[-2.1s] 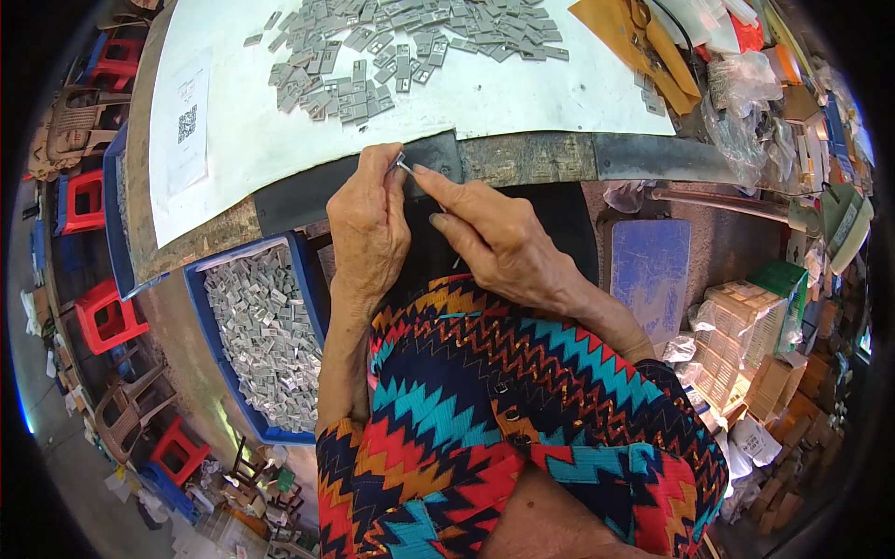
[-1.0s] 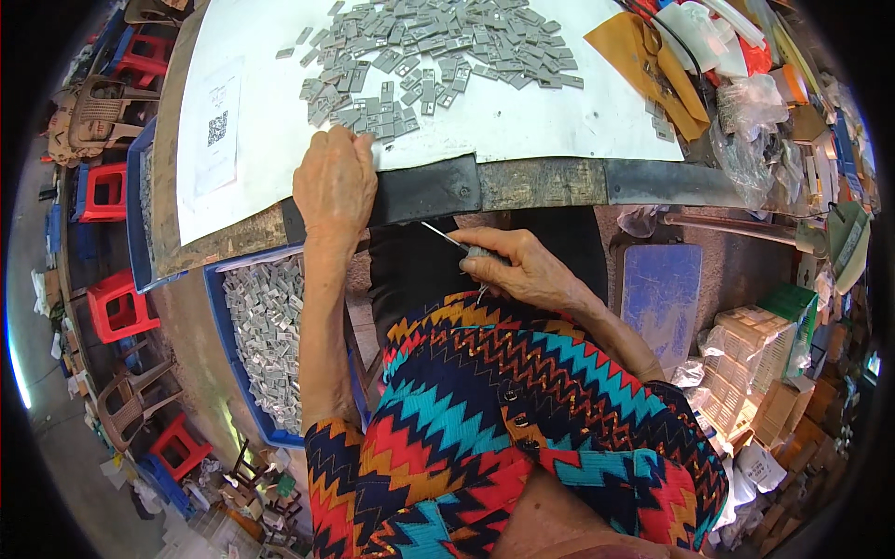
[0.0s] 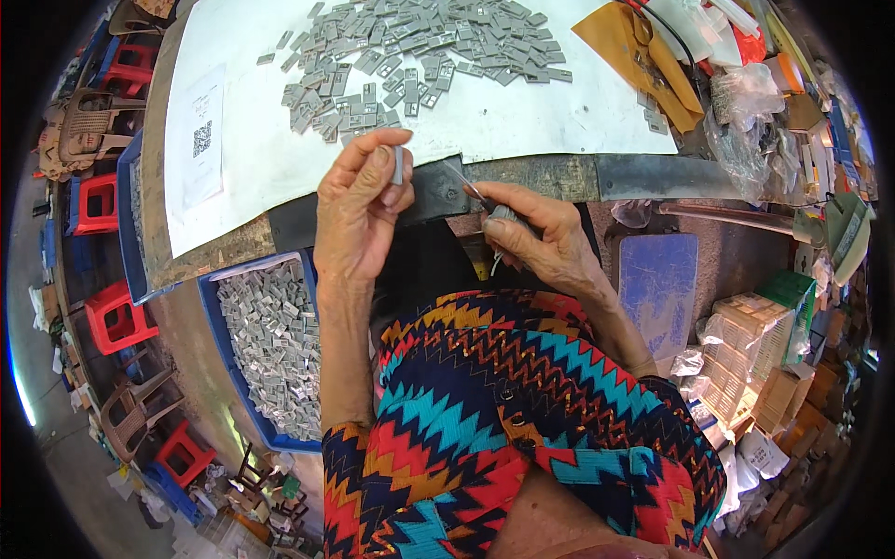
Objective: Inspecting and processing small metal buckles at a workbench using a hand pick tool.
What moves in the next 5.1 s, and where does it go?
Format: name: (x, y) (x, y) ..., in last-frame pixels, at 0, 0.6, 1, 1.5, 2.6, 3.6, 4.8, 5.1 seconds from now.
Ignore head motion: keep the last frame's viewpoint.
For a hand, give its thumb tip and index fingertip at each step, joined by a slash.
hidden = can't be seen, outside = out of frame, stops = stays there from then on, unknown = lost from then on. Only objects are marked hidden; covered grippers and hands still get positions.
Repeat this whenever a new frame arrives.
metal pick tool with gray wrapped handle: (491, 208) (480, 221) (480, 221) (477, 220) (460, 216) (453, 257) (463, 228) (473, 209)
small gray metal buckle: (397, 165) (430, 186) (435, 182) (430, 185) hidden hidden hidden hidden
small gray metal buckle: hidden hidden hidden hidden hidden hidden (358, 116) (385, 149)
left hand: (382, 150)/(401, 135) (412, 166)/(438, 163) (431, 181)/(446, 164) (434, 186)/(441, 163) (419, 193)/(429, 167) (345, 142)/(344, 119) (365, 123)/(356, 106) (391, 152)/(377, 138)
right hand: (488, 225)/(471, 191) (479, 245)/(465, 205) (481, 244)/(467, 207) (479, 242)/(464, 209) (464, 239)/(447, 195) (457, 280)/(437, 243) (464, 254)/(448, 220) (470, 230)/(453, 196)

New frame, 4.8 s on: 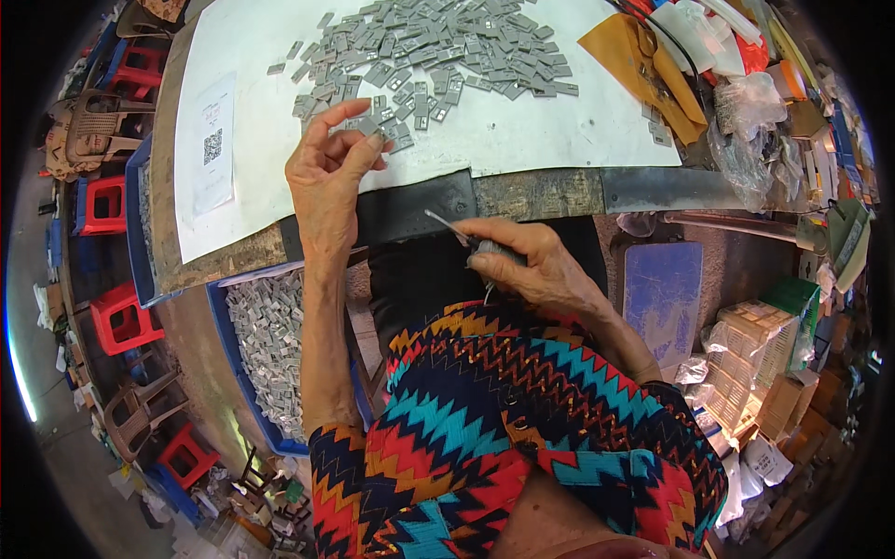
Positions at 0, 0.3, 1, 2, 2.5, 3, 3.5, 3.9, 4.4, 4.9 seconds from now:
metal pick tool with gray wrapped handle: (471, 240) (481, 222) (478, 224) (473, 229) (463, 218) (464, 245) (464, 232) (463, 192) (466, 208) (467, 209)
small gray metal buckle: (369, 129) (396, 163) (428, 183) (432, 194) (418, 182) hidden hidden hidden hidden hidden
left hand: (376, 136)/(367, 118) (401, 166)/(388, 151) (435, 188)/(437, 168) (431, 199)/(433, 176) (417, 187)/(422, 168) (352, 114)/(358, 112) (377, 119)/(369, 113) (408, 155)/(418, 145) (421, 174)/(426, 157) (421, 175)/(428, 159)
right hand: (473, 266)/(457, 233) (478, 243)/(462, 209) (473, 244)/(461, 205) (468, 249)/(460, 206) (464, 227)/(444, 183) (461, 260)/(441, 231) (466, 250)/(446, 228) (467, 208)/(446, 172) (468, 226)/(449, 186) (467, 231)/(455, 193)

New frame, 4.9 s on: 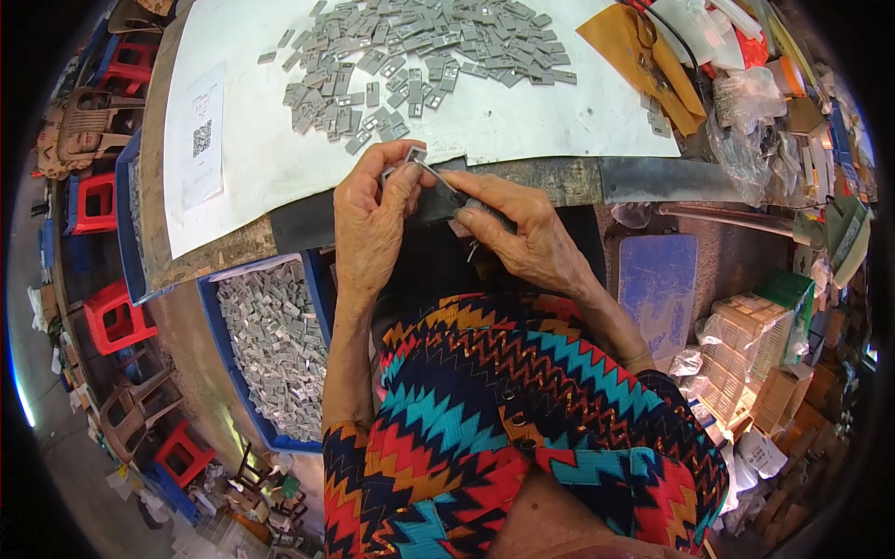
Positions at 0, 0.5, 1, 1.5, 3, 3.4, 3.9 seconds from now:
metal pick tool with gray wrapped handle: (463, 198) (460, 201) (423, 173) (426, 183) (443, 266) (457, 244) (482, 200)
small gray metal buckle: hidden hidden hidden hidden (333, 116) (329, 129) (414, 166)
left hand: (417, 164)/(424, 147) (413, 169)/(420, 151) (408, 177)/(411, 151) (406, 186)/(409, 159) (341, 126)/(335, 109) (343, 138)/(336, 126) (425, 169)/(409, 161)
right hand: (463, 221)/(451, 182) (458, 224)/(447, 185) (457, 231)/(438, 178) (453, 234)/(437, 187) (448, 283)/(430, 261) (461, 264)/(440, 240) (487, 223)/(465, 194)

